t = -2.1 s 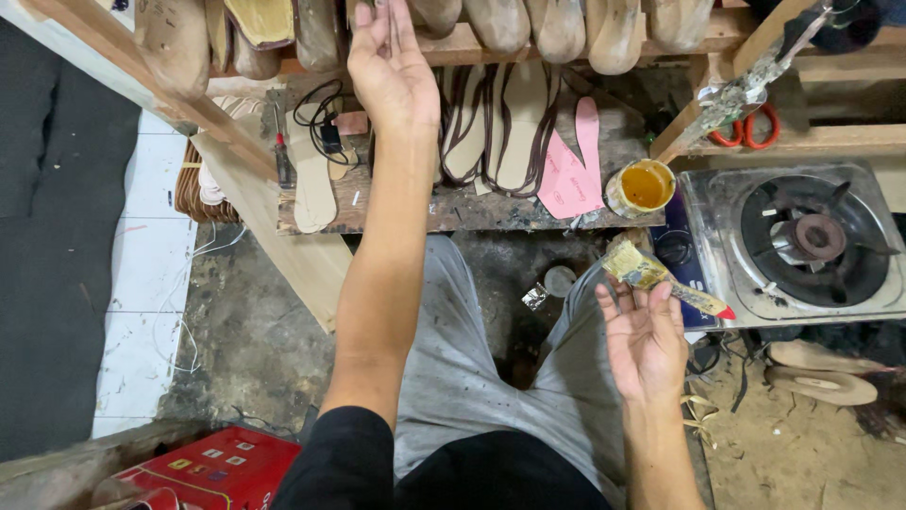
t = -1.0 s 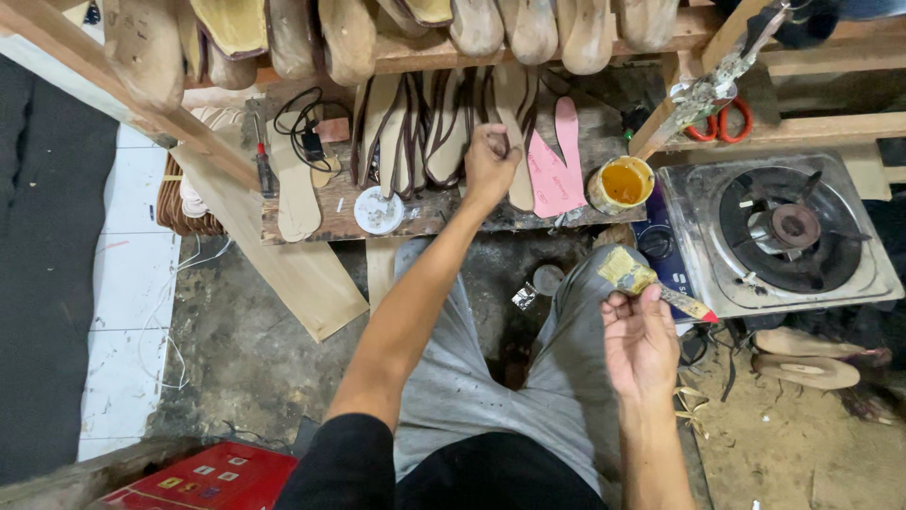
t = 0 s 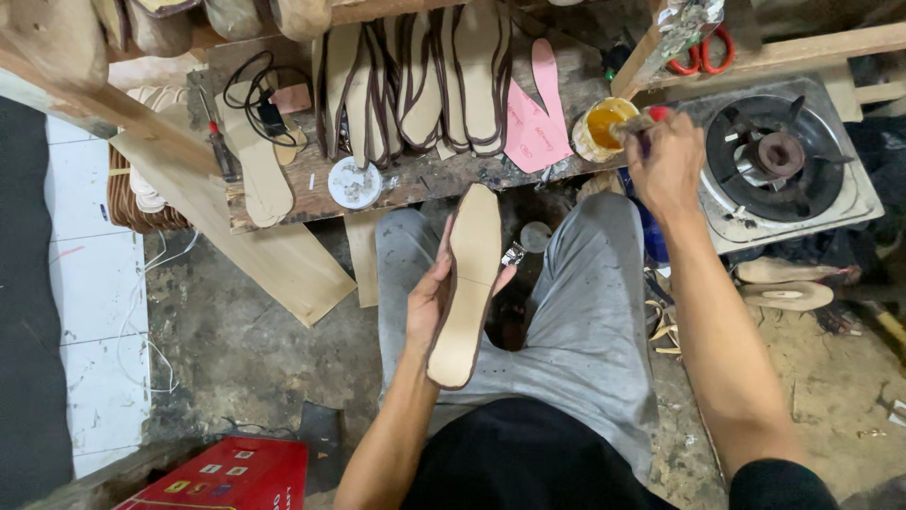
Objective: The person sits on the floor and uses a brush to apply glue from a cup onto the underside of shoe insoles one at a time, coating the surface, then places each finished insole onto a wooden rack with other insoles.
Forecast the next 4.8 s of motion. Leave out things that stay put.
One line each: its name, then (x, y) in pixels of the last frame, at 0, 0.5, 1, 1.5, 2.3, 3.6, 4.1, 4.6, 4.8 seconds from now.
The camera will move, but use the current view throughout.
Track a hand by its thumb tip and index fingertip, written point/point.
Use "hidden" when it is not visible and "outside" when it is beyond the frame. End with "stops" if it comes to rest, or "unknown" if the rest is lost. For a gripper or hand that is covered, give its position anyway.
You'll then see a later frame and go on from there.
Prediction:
glue brush with red-tipped handle: (640, 123) (631, 152) (551, 247) (554, 330) (642, 228) (530, 347) (547, 315) (613, 270) (614, 202)
beige insole with brown edging: (466, 286) (515, 272) (508, 248) (470, 225) (433, 181) (495, 228) (489, 216) (457, 199) (533, 247)
left hand: (446, 258)/(460, 216) (506, 251)/(514, 199) (467, 215)/(504, 181) (453, 212)/(449, 162) (406, 208)/(448, 166) (452, 219)/(488, 181) (450, 217)/(471, 166) (428, 209)/(427, 161) (485, 213)/(536, 213)
right hand: (629, 139)/(641, 141) (598, 167)/(593, 164) (531, 263)/(524, 251) (523, 326)/(517, 316) (614, 244)/(605, 233) (515, 344)/(504, 320) (518, 305)/(518, 290) (585, 271)/(575, 260) (621, 201)/(585, 185)

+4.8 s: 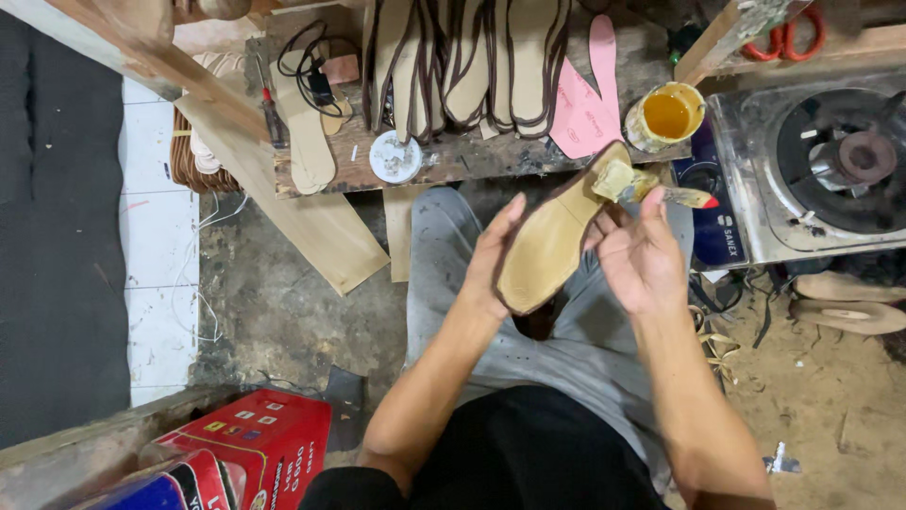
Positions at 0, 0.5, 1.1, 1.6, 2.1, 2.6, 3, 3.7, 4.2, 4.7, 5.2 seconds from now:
glue brush with red-tipped handle: (654, 191) (802, 188) (790, 221) (760, 211) (736, 208) (707, 213) (707, 218) (696, 213) (708, 225) (754, 120) (709, 95)
beige insole with brown edging: (562, 229) (597, 84) outside outside outside hidden hidden hidden hidden hidden hidden
beige insole with brown edging: (531, 60) (531, 60) (531, 60) (531, 60) (531, 60) (531, 60) (531, 60) (531, 60) (546, 29) (556, 138) (508, 188)
left hand: (519, 193)/(571, 198) (528, 191)/(531, 129) outside outside (441, 128)/(435, 102) (377, 89)/(362, 65) (377, 64)/(366, 64) (519, 89)/(512, 64) (547, 79)/(508, 37) (470, 197)/(510, 163) (444, 222)/(487, 190)
right hand: (662, 190)/(626, 172) (801, 193)/(775, 160) (790, 224)/(778, 195) (757, 215)/(743, 190) (735, 211)/(717, 200) (701, 216)/(689, 212) (703, 220)/(691, 219) (693, 216)/(681, 218) (700, 226)/(688, 221) (717, 126)/(725, 114) (694, 113)/(703, 106)

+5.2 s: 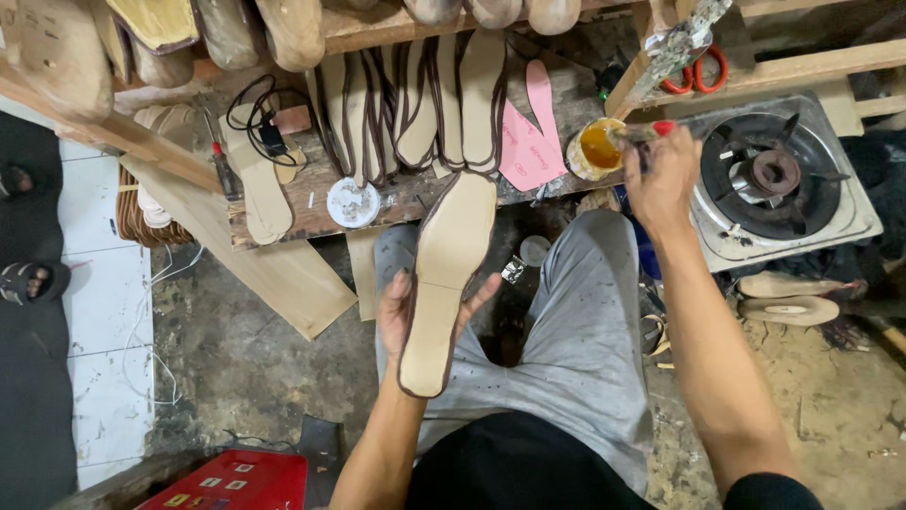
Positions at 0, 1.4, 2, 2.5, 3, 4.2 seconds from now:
glue brush with red-tipped handle: (640, 133) (564, 294) (575, 293) (670, 197) (639, 132) (530, 329)
beige insole with brown edging: (446, 283) (499, 225) (480, 210) (495, 237) (482, 255) (489, 230)
left hand: (402, 277)/(442, 241) (479, 211)/(482, 153) (456, 199)/(468, 157) (465, 213)/(502, 185) (432, 240)/(475, 199) (464, 222)/(483, 168)
right hand: (628, 149)/(635, 143) (531, 301)/(527, 286) (548, 295)/(540, 285) (625, 213)/(622, 202) (633, 148)/(629, 138) (510, 336)/(501, 317)

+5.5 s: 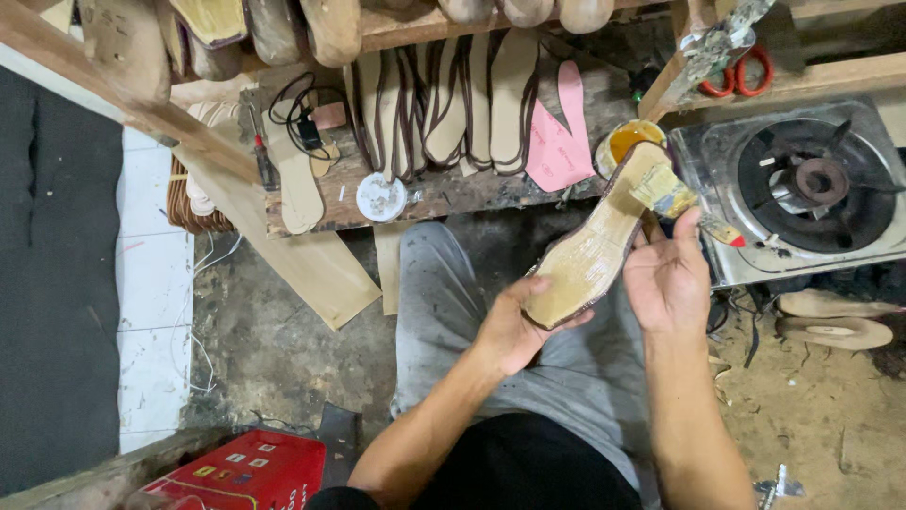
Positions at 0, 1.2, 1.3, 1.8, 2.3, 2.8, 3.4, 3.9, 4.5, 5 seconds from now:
glue brush with red-tipped handle: (687, 208) (712, 241) (705, 238) (698, 238) (663, 231) (688, 252) (695, 138) (666, 126) (645, 172) (548, 309)
beige insole with brown edging: (597, 237) outside outside outside outside outside hidden hidden hidden hidden
beige insole with brown edging: (512, 93) (512, 93) (512, 93) (512, 93) (512, 93) (506, 86) (440, 296) (446, 291) (511, 284) (494, 251)
left hand: (542, 278)/(571, 258) (519, 31)/(531, 10) (526, 107)/(532, 73) (368, 124)/(359, 103) (489, 123)/(488, 101) (526, 111)/(501, 81) (419, 270)/(466, 243) (431, 269)/(455, 223) (501, 262)/(529, 208) (483, 232)/(497, 173)
right hand: (697, 215)/(668, 186) (717, 245)/(695, 224) (712, 243)/(689, 225) (704, 241)/(684, 224) (670, 233)/(649, 223) (693, 256)/(672, 247) (664, 144)/(668, 138) (640, 155)/(657, 157) (607, 183)/(603, 175) (527, 316)/(517, 299)

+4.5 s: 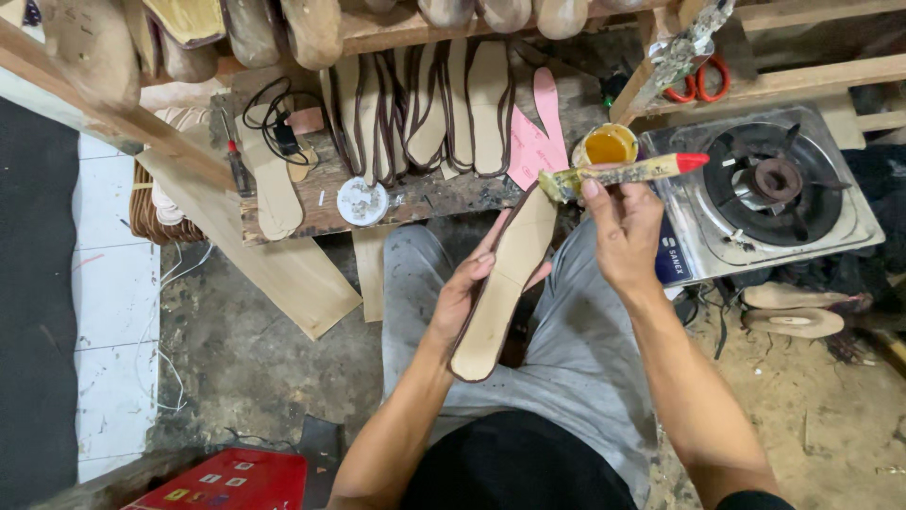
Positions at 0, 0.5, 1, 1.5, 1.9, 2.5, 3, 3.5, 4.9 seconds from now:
glue brush with red-tipped handle: (623, 173) (535, 307) (556, 293) (670, 153) (647, 131) (611, 161) (516, 329) (533, 301) (729, 280)
beige insole with brown edging: (505, 280) (486, 249) (468, 229) (445, 222) (436, 257) (495, 267) (461, 230) (455, 219) outside
left hand: (488, 262)/(513, 209) (469, 234)/(480, 176) (445, 211)/(462, 174) (387, 221)/(443, 191) (378, 256)/(419, 243) (471, 279)/(507, 219) (437, 226)/(464, 177) (437, 223)/(449, 163) (597, 15)/outside
right hand: (587, 184)/(583, 177) (515, 315)/(505, 299) (528, 293)/(529, 278) (641, 164)/(646, 156) (626, 157)/(633, 157) (572, 179)/(567, 170) (492, 331)/(485, 312) (505, 293)/(507, 277) (726, 282)/(708, 265)

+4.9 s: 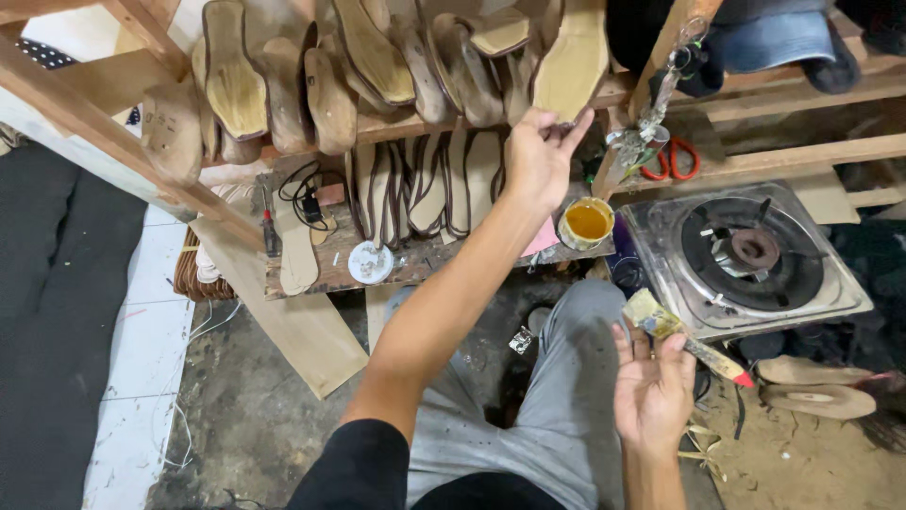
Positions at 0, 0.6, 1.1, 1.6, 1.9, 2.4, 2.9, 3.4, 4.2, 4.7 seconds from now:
glue brush with red-tipped handle: (687, 340) (674, 342) (604, 307) (596, 306) (598, 307) (598, 304) (622, 269) (595, 219) (571, 247) (507, 325)
beige insole with brown edging: (572, 60) (549, 73) (549, 73) (549, 73) (549, 73) (549, 73) (549, 73) hidden hidden hidden
beige insole with brown edging: (484, 173) (484, 173) (484, 173) (484, 173) (480, 177) (483, 210) (406, 315) (412, 352) (454, 337) (458, 311)
left hand: (552, 116)/(558, 100) (547, 87)/(553, 83) (472, 274)/(478, 252) (449, 256)/(453, 235) (500, 207)/(480, 191) (485, 236)/(483, 218) (385, 313)/(427, 293) (388, 342)/(433, 313) (444, 329)/(469, 282) (436, 291)/(468, 259)
right hand: (683, 342)/(667, 325) (668, 346)/(651, 327) (610, 312)/(596, 309) (602, 310)/(592, 304) (603, 310)/(592, 304) (606, 308)/(592, 308) (616, 269)/(607, 270) (583, 231)/(592, 223) (544, 256)/(545, 249) (481, 338)/(476, 327)

